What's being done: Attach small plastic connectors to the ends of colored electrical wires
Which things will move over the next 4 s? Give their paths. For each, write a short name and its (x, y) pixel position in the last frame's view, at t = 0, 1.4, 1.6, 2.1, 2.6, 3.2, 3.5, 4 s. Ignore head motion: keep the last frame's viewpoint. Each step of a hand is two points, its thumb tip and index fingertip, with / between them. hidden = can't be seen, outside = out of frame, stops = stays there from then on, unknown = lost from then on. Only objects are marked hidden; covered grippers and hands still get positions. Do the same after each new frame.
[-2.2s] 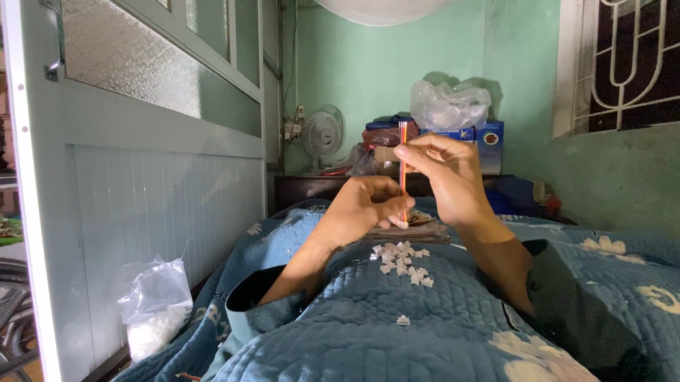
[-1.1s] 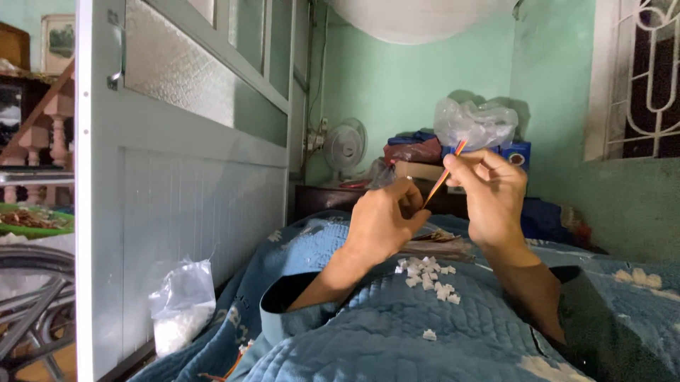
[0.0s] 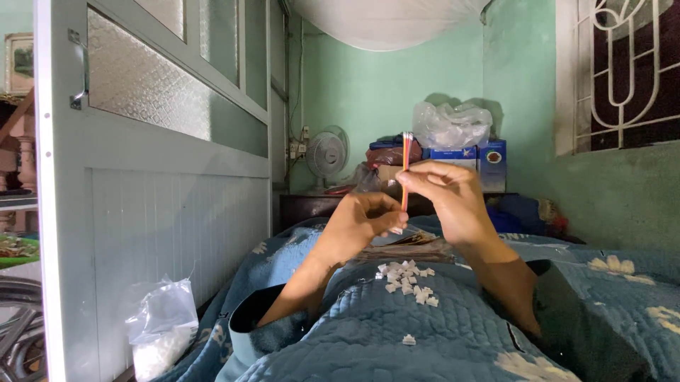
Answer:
red, yellow and black wire bundle: (405, 183) (440, 191) (436, 194) (448, 185) (458, 175) (441, 184) (439, 185) (438, 178)
small white plastic connector: hidden hidden hidden hidden (409, 167) (395, 163) (396, 163) (395, 158)
left hand: (408, 217)/(408, 215) (433, 277)/(435, 275) (431, 276)/(427, 276) (432, 247)/(434, 237) (417, 174)/(415, 162) (388, 158)/(392, 160) (392, 161)/(399, 156) (387, 158)/(391, 149)
right hand: (398, 177)/(400, 176) (415, 174)/(416, 176) (412, 180)/(413, 180) (422, 165)/(424, 165) (429, 153)/(431, 153) (414, 169)/(416, 169) (412, 169)/(412, 168) (409, 164)/(407, 165)

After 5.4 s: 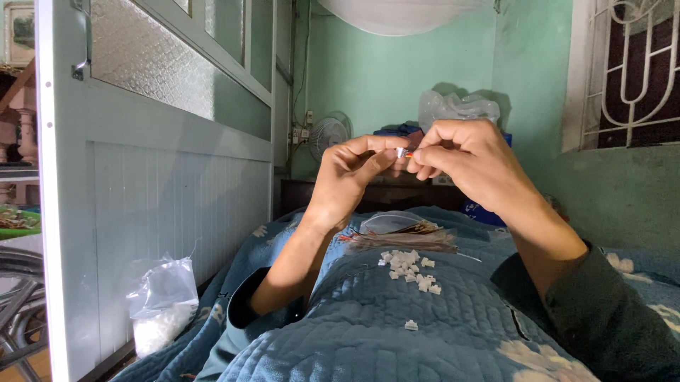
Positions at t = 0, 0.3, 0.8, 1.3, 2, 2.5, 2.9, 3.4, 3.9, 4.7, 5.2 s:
red, yellow and black wire bundle: (441, 167) (442, 164) (439, 156) (443, 154) (436, 158) (413, 146) (404, 185) (400, 191) (313, 225) hidden hidden
small white plastic connector: (401, 153) (399, 151) (401, 143) (404, 139) (398, 142) (373, 122) (398, 136) (401, 141) hidden hidden hidden
red, yellow and black wire bundle: hidden hidden hidden hidden hidden hidden hidden hidden (406, 180) (449, 111) (452, 100)
left hand: (396, 152)/(402, 143) (397, 151)/(405, 140) (397, 145)/(403, 135) (401, 139)/(409, 129) (402, 136)/(407, 138) (374, 118)/(379, 113) (411, 157)/(409, 129) (410, 162)/(414, 132) (343, 196)/(347, 189) (415, 186)/(411, 176) (412, 155)/(409, 150)
right hand: (417, 156)/(412, 165) (419, 156)/(419, 163) (418, 142)/(416, 151) (422, 144)/(416, 150) (411, 143)/(405, 150) (433, 139)/(417, 155) (407, 239)/(420, 234) (413, 207)/(423, 214) (424, 173)/(427, 173) (419, 154)/(419, 152) (414, 147)/(421, 147)

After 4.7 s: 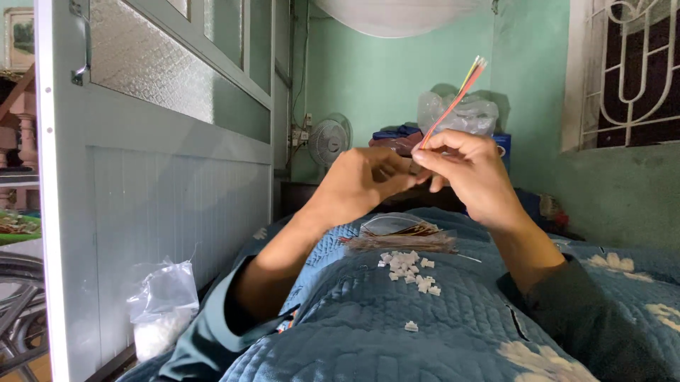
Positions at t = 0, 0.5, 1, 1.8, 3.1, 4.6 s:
red, yellow and black wire bundle: (446, 112) (449, 101) (415, 122) (416, 180) (435, 161) (449, 140)
left hand: (414, 187)/(410, 177) (411, 156)/(407, 151) (408, 180)/(407, 175) (419, 142)/(412, 138) (436, 272)/(442, 267) (400, 130)/(404, 122)
right hand: (417, 155)/(417, 153) (412, 148)/(419, 149) (407, 149)/(407, 151) (406, 153)/(411, 160) (414, 150)/(416, 151) (426, 129)/(426, 134)

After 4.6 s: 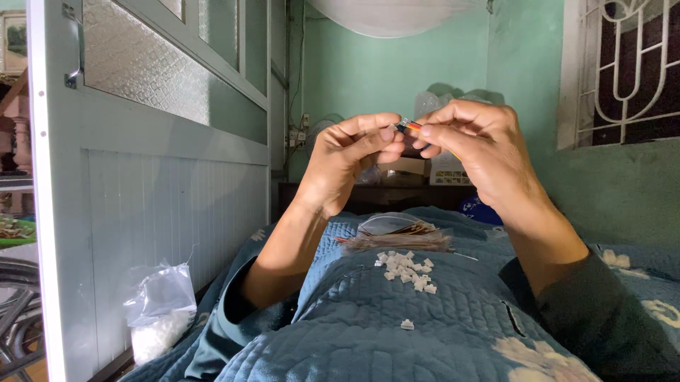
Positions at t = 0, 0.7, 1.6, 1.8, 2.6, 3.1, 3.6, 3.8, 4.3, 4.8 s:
red, yellow and black wire bundle: (441, 140) (441, 141) (434, 148) (434, 148) (437, 151) (434, 154) (434, 153) (433, 154) (432, 152) (425, 155)
left hand: (392, 131)/(396, 122) (399, 136)/(398, 129) (387, 128)/(400, 128) (387, 129)/(398, 129) (394, 143)/(402, 130) (390, 141)/(400, 129) (394, 142)/(402, 132) (392, 140)/(400, 131) (392, 134)/(400, 130) (387, 131)/(394, 144)
right hand: (418, 129)/(419, 134) (417, 131)/(419, 135) (412, 144)/(416, 146) (412, 145)/(415, 147) (427, 144)/(425, 153) (419, 146)/(415, 157) (414, 147)/(410, 154) (416, 145)/(410, 150) (407, 142)/(403, 149) (399, 140)/(395, 149)

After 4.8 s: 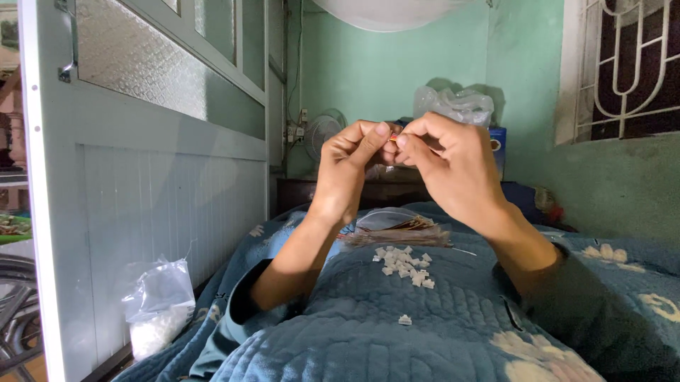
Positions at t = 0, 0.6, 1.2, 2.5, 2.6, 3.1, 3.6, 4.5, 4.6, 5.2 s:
red, yellow and black wire bundle: (425, 151) (357, 166) hidden hidden hidden hidden hidden hidden hidden hidden
small white plastic connector: (389, 135) (347, 104) hidden hidden hidden hidden hidden hidden hidden hidden
red, yellow and black wire bundle: hidden hidden (393, 220) (406, 93) (422, 80) (444, 88) (428, 134) (419, 187) (421, 189) (432, 176)
left hand: (387, 126)/(394, 140) (349, 111)/(353, 102) (296, 274)/(304, 281) (416, 159)/(408, 148) (418, 145)/(416, 131) (414, 145)/(417, 137) (407, 188)/(409, 185) (415, 149)/(410, 149) (418, 147)/(412, 149) (434, 268)/(441, 262)
right hand: (398, 136)/(394, 145) (406, 177)/(405, 185) (402, 208)/(411, 222) (413, 145)/(414, 131) (418, 135)/(420, 124) (417, 131)/(421, 124) (421, 134)/(422, 129) (406, 165)/(412, 168) (405, 158)/(408, 165) (404, 150)/(404, 156)

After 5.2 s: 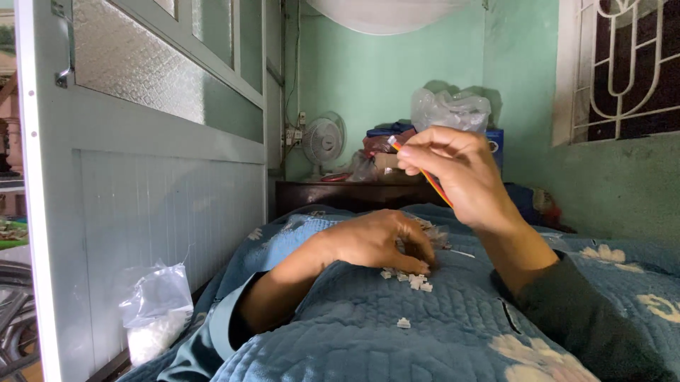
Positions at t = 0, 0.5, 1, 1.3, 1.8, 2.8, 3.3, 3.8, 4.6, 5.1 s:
small white plastic connector: hidden hidden (386, 177) (376, 155) (381, 153) (382, 152) (383, 152) (385, 154) (385, 149) (387, 148)
left hand: (431, 267)/(438, 261) (427, 268)/(429, 266) (384, 180)/(390, 175) (370, 158)/(375, 153) (379, 153)/(380, 148) (378, 144)/(391, 143) (379, 147)/(388, 144) (382, 154)/(391, 143) (380, 148)/(390, 138) (385, 149)/(393, 140)
right hand: (400, 151)/(400, 156) (396, 156)/(398, 160) (399, 159)/(401, 163) (394, 163)/(395, 163) (400, 160)/(400, 159) (399, 161)/(394, 161) (400, 159)/(396, 163) (406, 163)/(402, 168) (401, 154)/(397, 159) (402, 154)/(393, 157)

